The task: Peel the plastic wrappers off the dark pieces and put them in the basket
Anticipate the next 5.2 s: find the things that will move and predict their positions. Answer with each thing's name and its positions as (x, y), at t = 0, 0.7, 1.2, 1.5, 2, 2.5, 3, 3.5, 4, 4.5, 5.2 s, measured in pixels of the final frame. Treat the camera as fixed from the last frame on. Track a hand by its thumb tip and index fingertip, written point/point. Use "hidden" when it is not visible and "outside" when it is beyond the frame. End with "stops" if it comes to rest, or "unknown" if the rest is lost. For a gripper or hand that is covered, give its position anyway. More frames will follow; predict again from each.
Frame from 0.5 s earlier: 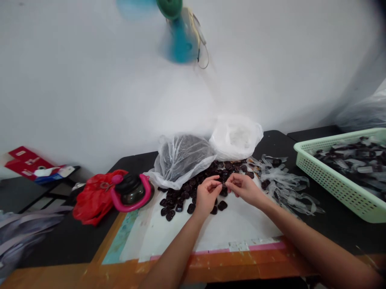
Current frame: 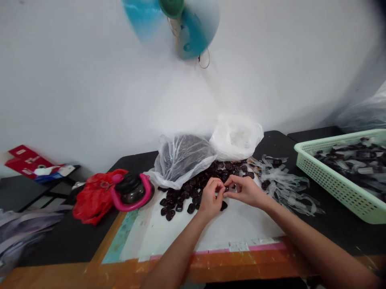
dark piece with clear plastic wrapper: (226, 188) (227, 185) (224, 184) (225, 184) (225, 184) (226, 183) (226, 183) (224, 181) (219, 182) (221, 181) (226, 185)
left hand: (223, 189)/(225, 191) (215, 183)/(216, 186) (230, 189)/(225, 182) (228, 188)/(225, 182) (228, 189)/(226, 181) (226, 186)/(224, 180) (227, 189)/(224, 182) (222, 184)/(224, 182) (215, 181)/(217, 183) (209, 177)/(209, 181) (230, 194)/(230, 184)
right hand: (226, 196)/(227, 190) (226, 189)/(226, 185) (227, 183)/(228, 180) (227, 183)/(230, 183) (228, 182)/(230, 184) (232, 177)/(231, 184) (228, 183)/(232, 189) (226, 183)/(228, 187) (224, 188)/(223, 184) (229, 185)/(234, 192) (230, 186)/(235, 193)

